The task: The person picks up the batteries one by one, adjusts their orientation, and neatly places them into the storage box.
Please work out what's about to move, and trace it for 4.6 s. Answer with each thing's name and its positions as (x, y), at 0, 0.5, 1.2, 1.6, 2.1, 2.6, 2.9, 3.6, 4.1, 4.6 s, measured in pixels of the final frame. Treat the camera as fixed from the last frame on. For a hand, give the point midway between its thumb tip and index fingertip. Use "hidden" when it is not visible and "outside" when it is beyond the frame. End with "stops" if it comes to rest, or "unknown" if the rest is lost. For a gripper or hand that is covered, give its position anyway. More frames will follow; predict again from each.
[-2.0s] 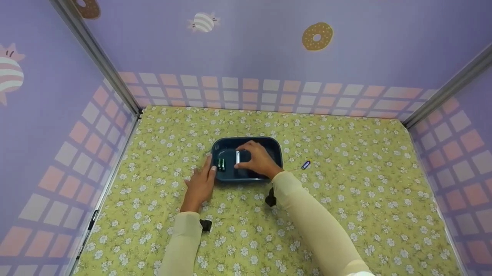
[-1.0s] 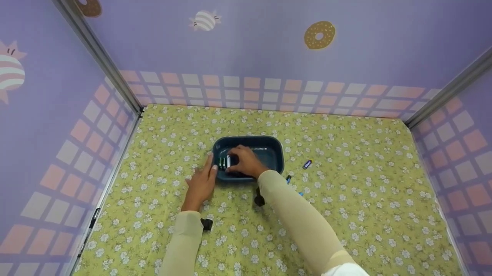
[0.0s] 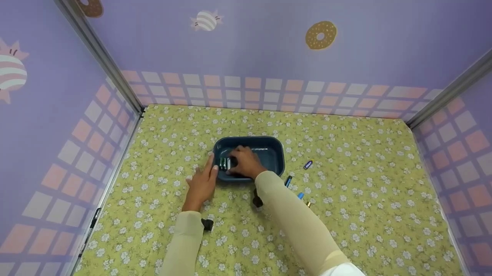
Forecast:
right hand: (224, 162) (223, 161) (226, 157) (235, 145) (257, 136) (275, 137) (293, 141) (306, 155) (305, 160) (304, 162)

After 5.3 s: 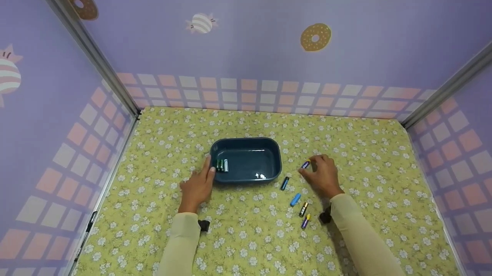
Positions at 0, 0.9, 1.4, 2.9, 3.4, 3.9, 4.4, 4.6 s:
purple battery with yellow tip: (306, 165) (295, 155) (278, 151) (234, 153) (230, 160) (229, 162) stops
right hand: (301, 162) (291, 153) (273, 148) (230, 151) (227, 157) (226, 160) stops

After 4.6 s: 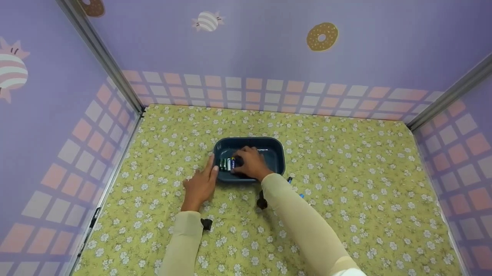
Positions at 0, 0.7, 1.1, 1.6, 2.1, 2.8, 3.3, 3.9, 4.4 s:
right hand: (229, 161) (228, 161) (228, 162) (228, 161) (233, 155) (265, 141) (290, 148) (287, 171) (285, 177)

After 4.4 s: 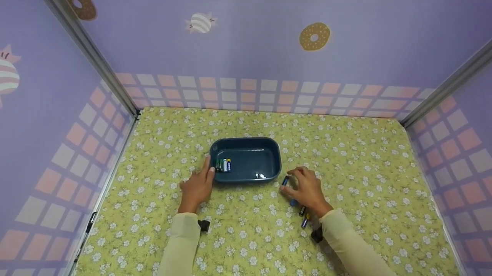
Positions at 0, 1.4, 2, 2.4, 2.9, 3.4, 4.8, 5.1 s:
dark blue and black battery: (285, 182) (286, 182) (289, 176) (285, 166) (271, 157) (251, 154) (232, 162) (233, 163)
right hand: (282, 177) (281, 180) (285, 174) (281, 164) (266, 154) (246, 151) (228, 159) (228, 161)

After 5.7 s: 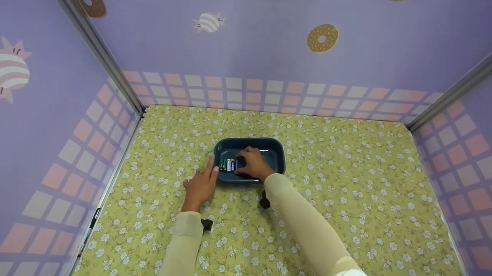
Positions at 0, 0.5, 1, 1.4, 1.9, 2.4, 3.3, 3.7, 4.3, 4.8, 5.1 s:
right hand: (232, 162) (232, 162) (232, 162) (234, 161) (249, 149) (282, 146) (305, 175) (301, 187) (297, 195) (295, 197) (295, 198)

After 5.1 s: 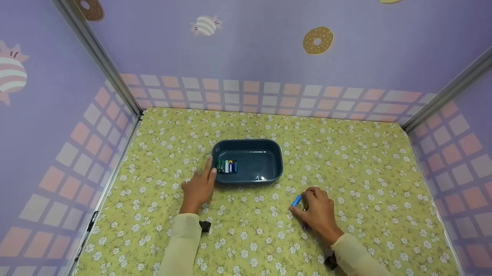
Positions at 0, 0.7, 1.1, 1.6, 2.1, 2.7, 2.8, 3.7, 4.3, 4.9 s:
light blue battery: (297, 201) (296, 197) (291, 191) (280, 173) (260, 160) (244, 157) (242, 157) (239, 164) stops
right hand: (293, 199) (292, 197) (288, 189) (276, 171) (256, 158) (241, 156) (239, 156) (236, 163) stops

